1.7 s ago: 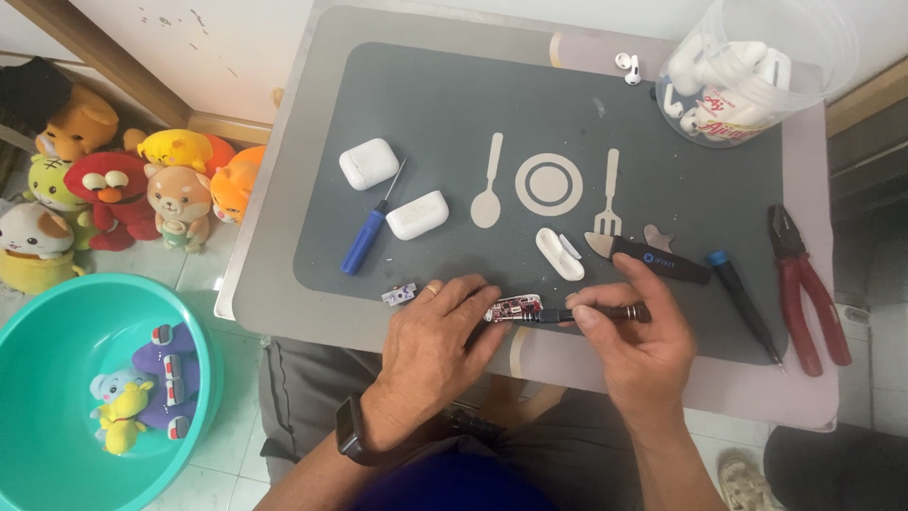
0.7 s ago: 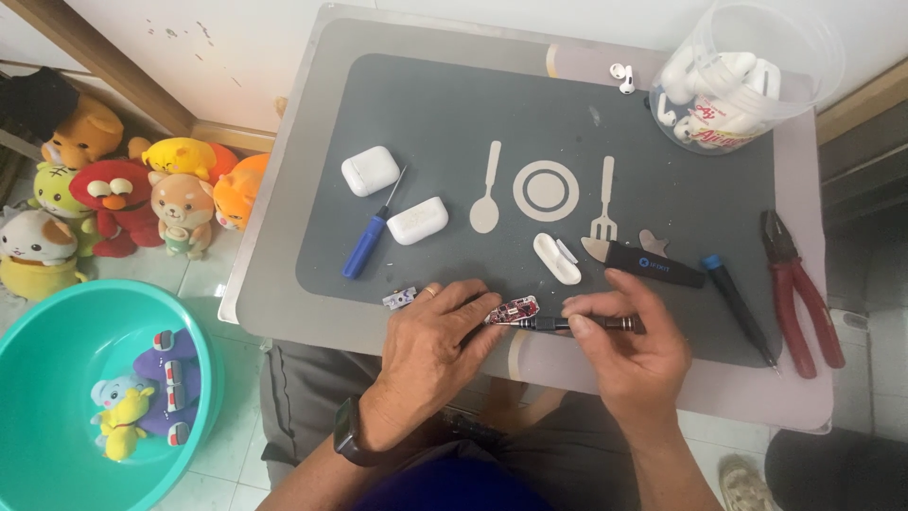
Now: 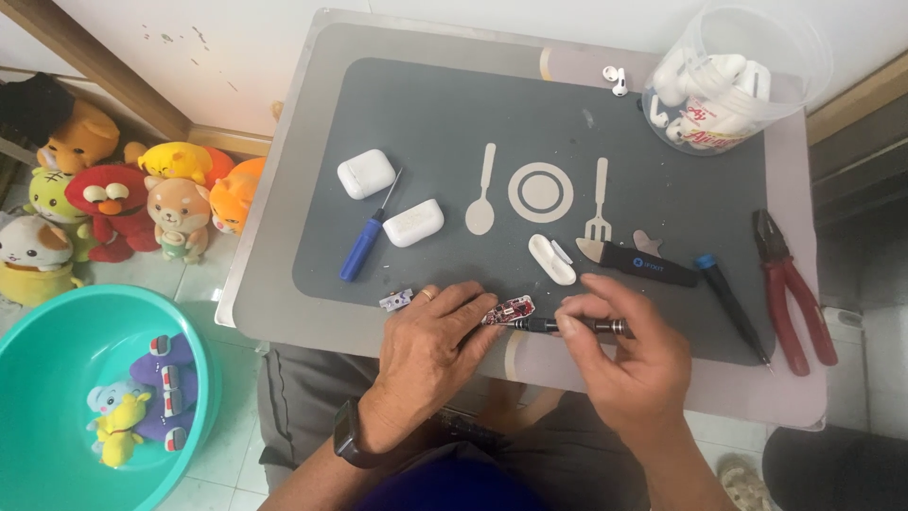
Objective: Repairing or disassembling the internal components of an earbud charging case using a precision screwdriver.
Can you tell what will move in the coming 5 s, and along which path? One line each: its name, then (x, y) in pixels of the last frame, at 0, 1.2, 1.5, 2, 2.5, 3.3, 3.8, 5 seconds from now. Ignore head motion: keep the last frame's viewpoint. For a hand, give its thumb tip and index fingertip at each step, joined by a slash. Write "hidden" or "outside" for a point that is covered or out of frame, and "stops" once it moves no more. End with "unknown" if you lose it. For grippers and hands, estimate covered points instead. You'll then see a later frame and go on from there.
black precision screwdriver: (559, 326) (517, 325) (505, 325) hidden hidden hidden hidden hidden
red circuit board and battery assembly: (509, 311) (488, 320) (490, 317) hidden hidden hidden hidden (499, 304)
left hand: (499, 321)/(493, 301) (491, 320)/(486, 307) (489, 321)/(493, 298) (476, 318)/(489, 299) (480, 319)/(480, 309) (476, 316)/(465, 329) (476, 316)/(470, 323) (479, 318)/(485, 294)
right hand: (569, 319)/(588, 278) (499, 329)/(462, 293) (491, 313)/(469, 284) (465, 309)/(459, 287) (459, 303)/(465, 297) (458, 305)/(454, 300) (467, 311)/(440, 292) (696, 463)/(676, 476)

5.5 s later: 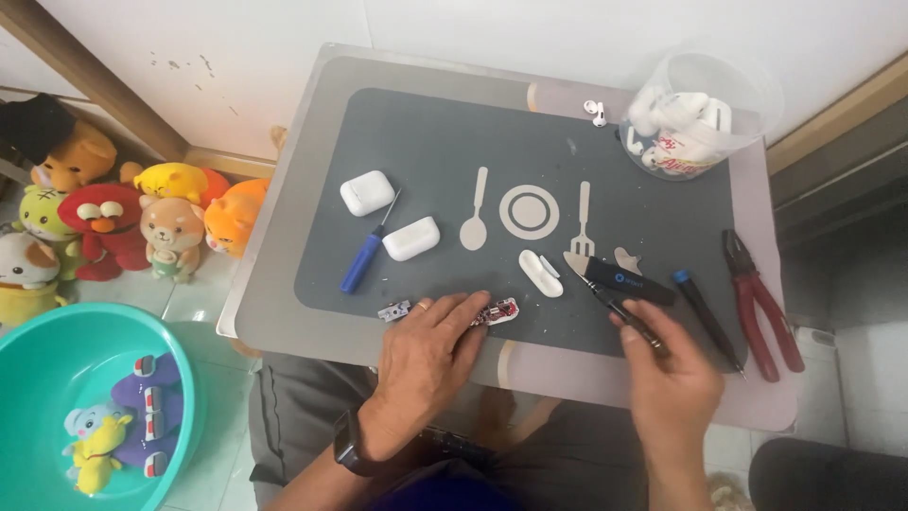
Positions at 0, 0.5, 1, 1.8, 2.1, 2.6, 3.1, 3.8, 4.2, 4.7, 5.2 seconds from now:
black precision screwdriver: (621, 312) (593, 301) (592, 293) (607, 308) (632, 295) (640, 306) (647, 307) (592, 323) stops
red circuit board and battery assembly: (497, 312) (511, 318) (490, 289) (496, 304) (494, 291) (512, 316) stops
left hand: (479, 322)/(484, 296) (487, 323)/(500, 312) (466, 302)/(479, 275) (483, 322)/(479, 291) (478, 307)/(494, 291) (492, 323)/(502, 298) (492, 324)/(500, 302) (497, 323)/(503, 302) stops
right hand: (627, 333)/(635, 302) (607, 326)/(598, 303) (603, 301)/(599, 280) (600, 304)/(606, 304) (631, 308)/(638, 296) (641, 322)/(665, 290) (634, 320)/(643, 302) (584, 310)/(604, 301) (577, 310)/(596, 298) stops

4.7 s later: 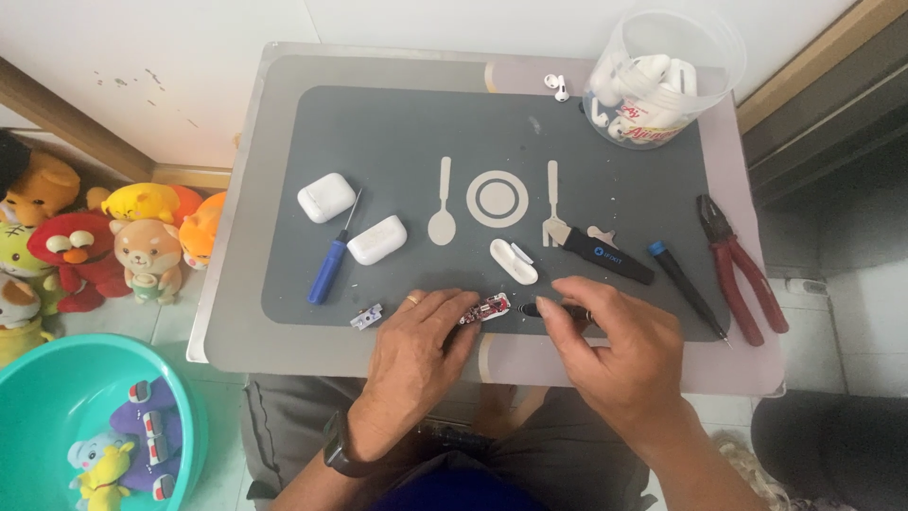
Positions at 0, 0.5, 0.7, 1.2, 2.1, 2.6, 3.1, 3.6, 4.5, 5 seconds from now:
black precision screwdriver: (565, 311) (565, 313) (564, 315) (561, 318) (535, 304) (533, 302) (536, 300) (534, 300) (560, 294) (567, 278)
left hand: (474, 319)/(477, 298) (475, 318)/(477, 298) (476, 319)/(477, 298) (476, 320)/(478, 299) (472, 321)/(477, 300) (473, 322)/(476, 299) (474, 321)/(477, 299) (483, 321)/(480, 299) (495, 323)/(491, 295) (475, 282)/(468, 300)
right hand: (548, 297)/(562, 286) (548, 299)/(560, 290) (548, 299)/(559, 292) (534, 299)/(554, 309) (516, 296)/(504, 259) (526, 293)/(511, 267) (527, 293)/(508, 263) (525, 292)/(510, 254) (552, 294)/(531, 242) (557, 276)/(554, 221)

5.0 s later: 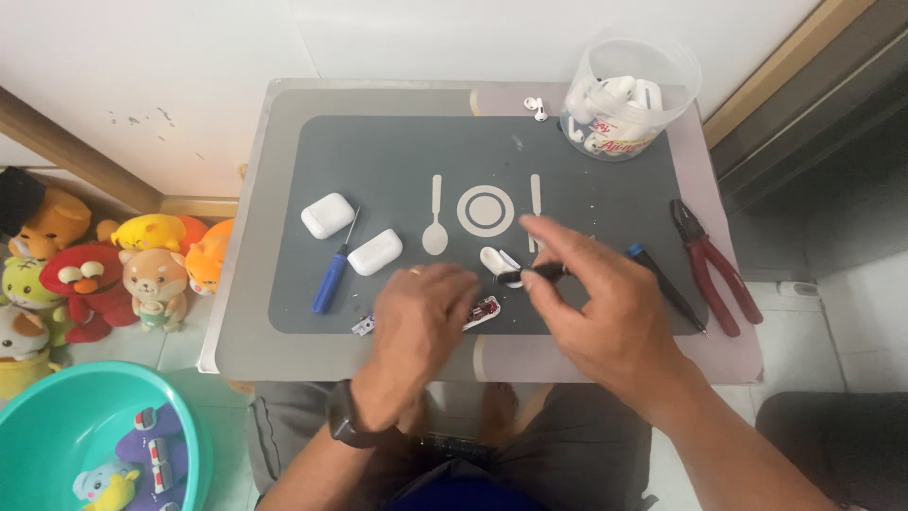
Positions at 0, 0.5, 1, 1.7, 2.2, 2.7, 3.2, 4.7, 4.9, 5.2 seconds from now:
black precision screwdriver: (543, 273) (567, 289) (520, 315) (515, 317) hidden hidden hidden hidden hidden hidden
red circuit board and battery assembly: (481, 311) (477, 312) (475, 313) (473, 314) (461, 317) hidden hidden (456, 319) stops
left hand: (465, 286)/(459, 302) (425, 294)/(428, 280) (466, 326)/(455, 309) (465, 325)/(457, 306) (460, 320)/(459, 309) (446, 318)/(447, 321) (451, 320)/(448, 328) (452, 321)/(453, 312) (454, 320)/(450, 318) (454, 321)/(452, 310)
right hand: (535, 272)/(528, 222) (549, 280)/(549, 240) (499, 295)/(485, 274) (497, 294)/(482, 274) (482, 302)/(442, 278) (472, 312)/(418, 304) (464, 319)/(417, 294) (465, 312)/(419, 278) (464, 314)/(423, 274) (467, 318)/(417, 279)

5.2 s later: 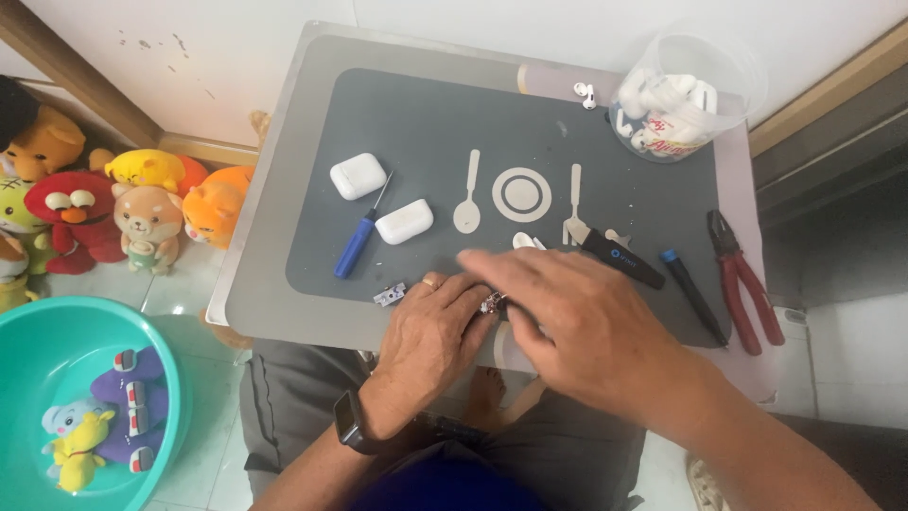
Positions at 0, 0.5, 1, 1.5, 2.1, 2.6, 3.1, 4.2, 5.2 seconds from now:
black precision screwdriver: hidden hidden (570, 305) (626, 292) (637, 303) (616, 306) (622, 309) (618, 291) (658, 289)
red circuit board and battery assembly: (491, 304) (495, 302) (513, 297) (520, 291) (518, 287) (518, 292) (513, 288) (525, 289) (506, 305)
white charging case lid: (526, 241) (526, 241) (526, 241) (526, 241) (526, 241) (526, 241) (526, 241) (538, 250) (559, 233)
left hand: (490, 303)/(489, 291) (491, 303)/(490, 294) (494, 309)/(495, 293) (498, 303)/(499, 297) (485, 288)/(492, 287) (493, 312)/(492, 284) (500, 303)/(489, 280) (509, 307)/(508, 286) (512, 310)/(511, 291)
right hand: (515, 302)/(472, 254) (524, 301)/(481, 250) (542, 301)/(501, 249) (607, 298)/(611, 244) (617, 304)/(629, 268) (589, 308)/(606, 270) (609, 313)/(629, 284) (599, 304)/(604, 290) (513, 328)/(512, 294)

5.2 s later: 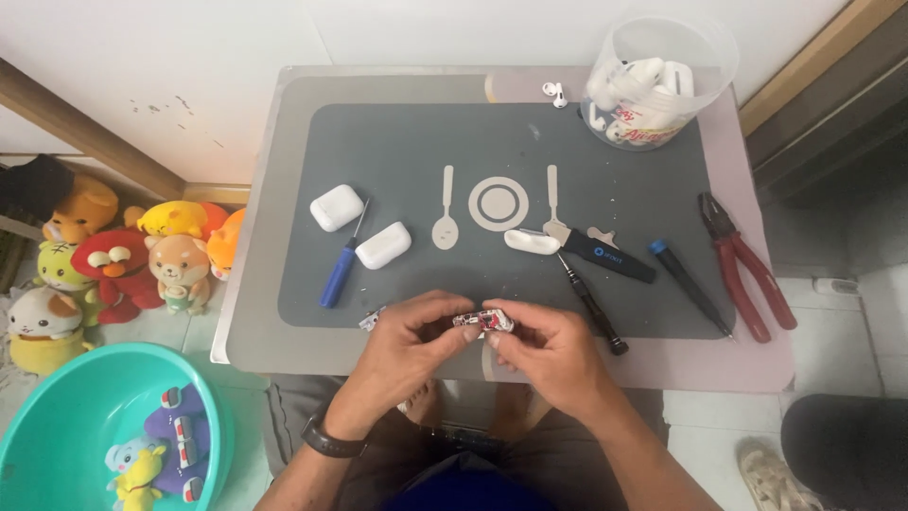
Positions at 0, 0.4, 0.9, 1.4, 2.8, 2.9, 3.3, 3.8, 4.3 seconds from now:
red circuit board and battery assembly: (480, 321) (489, 317) (499, 311) (503, 309) (469, 299) (465, 296) (454, 293) stops
white plastic inner frame: (499, 324) (497, 330) (510, 322) (514, 321) (516, 312) (525, 307) (548, 309) (517, 326) (512, 343)
small silver hinge piece: (370, 321) (370, 321) (370, 321) (370, 321) hidden hidden hidden (382, 309) (470, 342)
left hand: (482, 327)/(482, 307) (493, 331)/(489, 317) (499, 324)/(506, 315) (502, 321)/(511, 314) (469, 309)/(467, 299) (464, 306)/(457, 289) (390, 294)/(398, 271) (380, 323)/(375, 307) (456, 351)/(469, 328)
right hand: (495, 342)/(492, 307) (499, 332)/(497, 299) (516, 323)/(512, 292) (520, 324)/(521, 293) (522, 322)/(527, 281) (532, 317)/(539, 277) (551, 318)/(559, 280) (523, 337)/(526, 316) (525, 350)/(523, 327)

